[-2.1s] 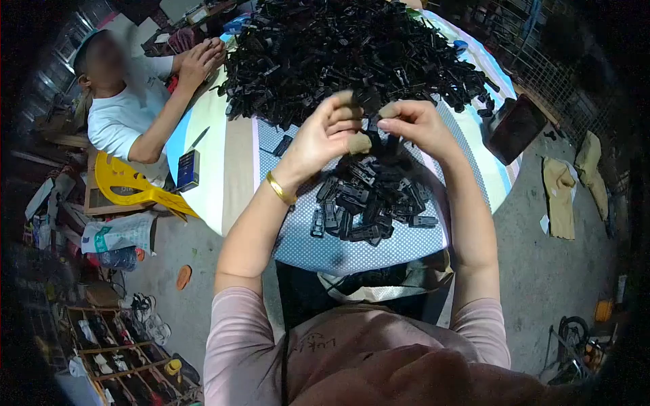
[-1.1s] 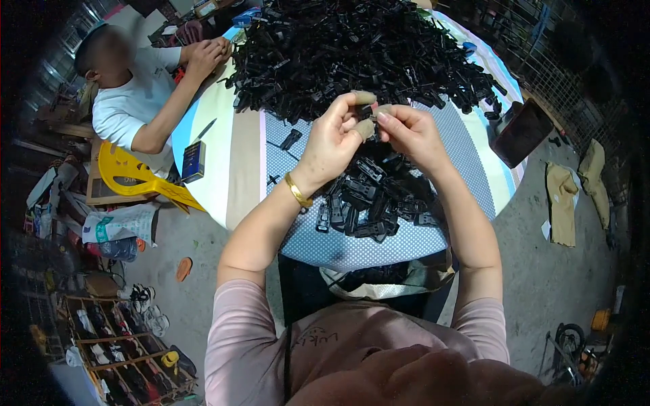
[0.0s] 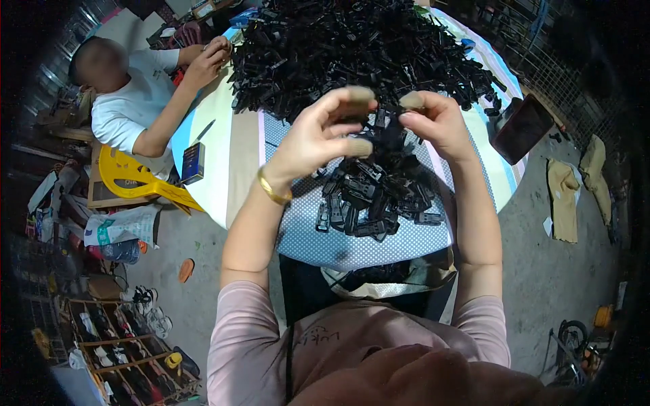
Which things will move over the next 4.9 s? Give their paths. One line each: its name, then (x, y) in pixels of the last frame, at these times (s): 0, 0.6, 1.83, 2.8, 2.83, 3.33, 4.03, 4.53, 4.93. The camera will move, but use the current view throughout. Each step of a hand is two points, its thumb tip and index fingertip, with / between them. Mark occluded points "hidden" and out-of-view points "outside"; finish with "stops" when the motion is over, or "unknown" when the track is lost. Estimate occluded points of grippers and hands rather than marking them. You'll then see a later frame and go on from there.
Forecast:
black plastic clip: (387, 124) (370, 112) hidden hidden hidden hidden hidden hidden hidden
left hand: (369, 145)/(368, 96) (368, 120)/(366, 111) (387, 183)/(394, 162) (368, 121)/(360, 101) (368, 121)/(360, 101) (367, 119)/(363, 105) (372, 132)/(373, 106) (369, 123)/(363, 102) (370, 125)/(365, 111)
right hand: (400, 116)/(398, 107) (390, 108)/(382, 104) (373, 127)/(374, 119) (375, 114)/(371, 118) (375, 114)/(371, 119) (374, 119)/(370, 120) (364, 125)/(374, 116) (374, 117)/(362, 115) (376, 118)/(367, 122)

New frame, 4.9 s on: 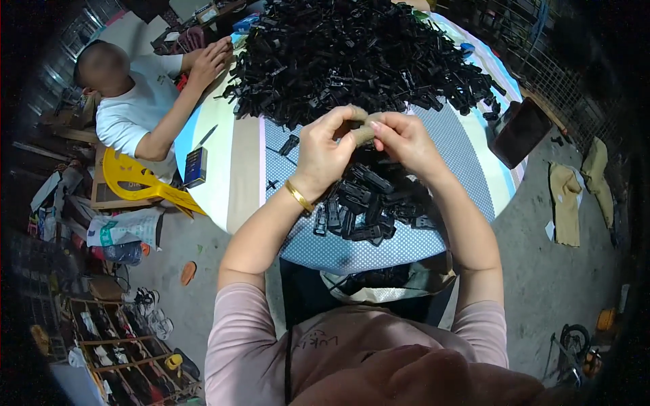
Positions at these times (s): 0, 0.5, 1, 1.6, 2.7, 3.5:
black plastic clip: hidden (325, 110) (338, 106) (357, 105) (364, 123) (359, 119)
thin metal trimming blade: hidden (383, 121) (371, 114) hidden hidden hidden
left hand: (366, 131)/(361, 118) (328, 115)/(334, 102) (339, 106)/(339, 99) (343, 115)/(347, 107) (366, 135)/(367, 127) (362, 126)/(356, 111)
right hand: (372, 124)/(364, 128) (381, 125)/(383, 119) (365, 128)/(372, 112) (365, 112)/(369, 102) (376, 127)/(367, 120) (370, 124)/(366, 126)

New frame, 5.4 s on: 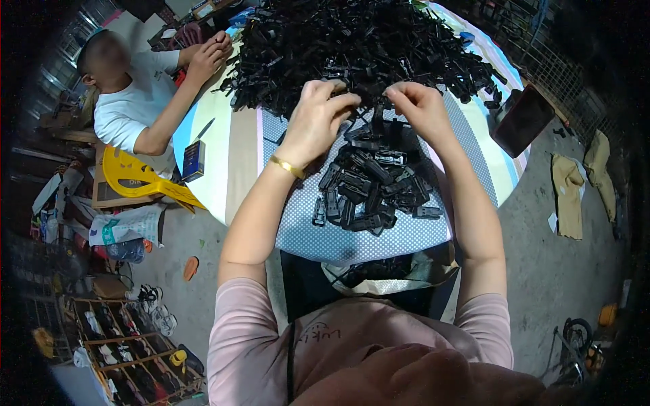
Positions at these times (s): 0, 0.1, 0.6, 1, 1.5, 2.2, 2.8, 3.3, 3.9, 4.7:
black plastic clip: hidden hidden (353, 100) (349, 104) (359, 107) (356, 113) (378, 122) (373, 116) (361, 104) hidden
thin metal trimming blade: hidden hidden (382, 104) (376, 102) (368, 101) hidden hidden hidden hidden hidden
left hand: (346, 113)/(356, 95) (343, 114)/(357, 100) (348, 105)/(351, 92) (359, 114)/(360, 97) (377, 123)/(365, 85) (367, 120)/(364, 102) (364, 164)/(373, 97) (365, 123)/(373, 116) (364, 114)/(359, 92) (378, 146)/(384, 124)
right hand: (388, 94)/(389, 95) (390, 92)/(391, 92) (378, 111)/(378, 96) (365, 137)/(368, 127) (373, 106)/(371, 108) (370, 111)/(362, 119) (383, 109)/(380, 106) (382, 122)/(381, 112) (377, 107)/(374, 109) (412, 119)/(410, 107)

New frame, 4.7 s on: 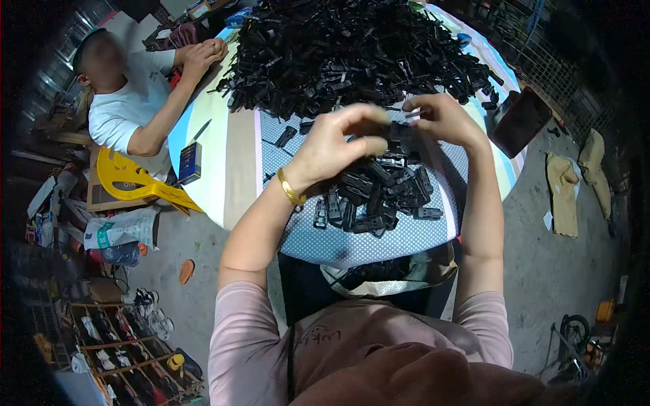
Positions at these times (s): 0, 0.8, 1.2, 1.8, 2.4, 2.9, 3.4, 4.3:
black plastic clip: (399, 117) (363, 106) (359, 108) (349, 94) (364, 112) (356, 115) hidden hidden
thin metal trimming blade: hidden hidden hidden hidden (382, 110) hidden hidden (365, 110)
left hand: (379, 148)/(385, 126) (373, 129)/(359, 84) (363, 118)/(353, 96) (354, 104)/(351, 88) (376, 127)/(375, 95) (368, 121)/(363, 103) (378, 178)/(391, 145) (348, 103)/(344, 82)
right hand: (411, 120)/(408, 109) (372, 115)/(376, 128) (375, 112)/(370, 115) (372, 115)/(372, 114) (372, 113)/(378, 111) (372, 114)/(364, 123) (399, 106)/(397, 94) (375, 114)/(372, 106)

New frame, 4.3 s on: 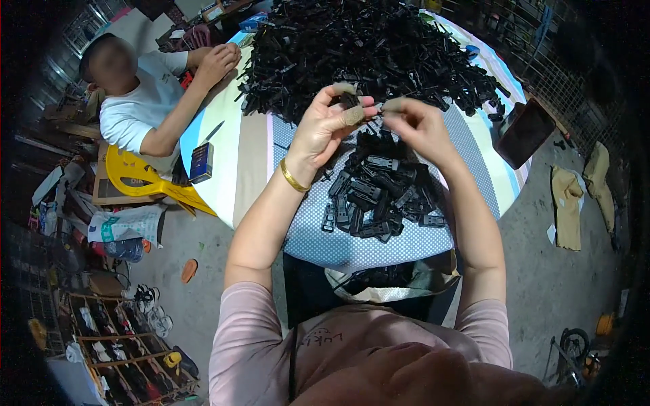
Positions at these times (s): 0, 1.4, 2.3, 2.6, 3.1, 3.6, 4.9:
black plastic clip: (349, 100) (387, 140) (375, 119) (376, 123) hidden hidden hidden
black plastic clip: hidden hidden hidden hidden (390, 125) (351, 98) (379, 120)
left hand: (360, 111)/(357, 90) (375, 147)/(383, 117) (380, 129)/(377, 114) (380, 131)/(377, 115) (381, 143)/(385, 123) (360, 112)/(357, 88) (371, 115)/(378, 102)
right hand: (386, 122)/(383, 115) (397, 131)/(395, 127) (386, 121)/(385, 129) (389, 120)/(390, 127) (398, 126)/(403, 121) (380, 126)/(378, 115) (387, 127)/(392, 119)

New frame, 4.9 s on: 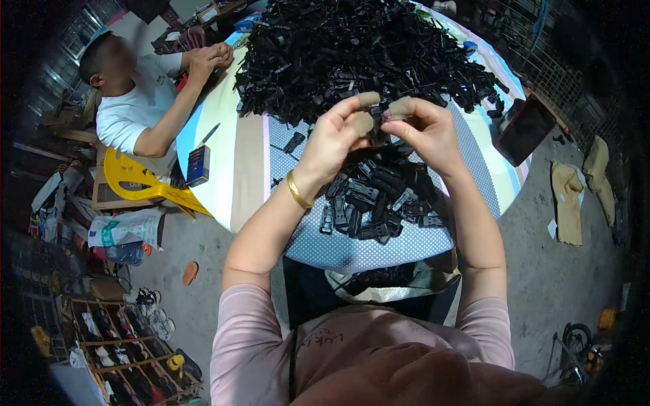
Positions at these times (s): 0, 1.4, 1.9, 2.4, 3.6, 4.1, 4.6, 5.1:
black plastic clip: hidden hidden hidden (361, 105) (365, 121) (388, 127) (380, 135) (369, 117)
left hand: (367, 115)/(374, 101) (380, 135)/(374, 116) (398, 182)/(410, 163) (364, 117)/(364, 89) (379, 130)/(370, 111) (375, 143)/(378, 107) (380, 143)/(379, 135) (375, 129)/(372, 110)
right hand: (384, 127)/(389, 118) (387, 118)/(382, 124) (407, 118)/(404, 108) (372, 132)/(372, 123) (378, 120)/(377, 123) (395, 122)/(401, 119) (388, 132)/(384, 127) (380, 120)/(384, 129)

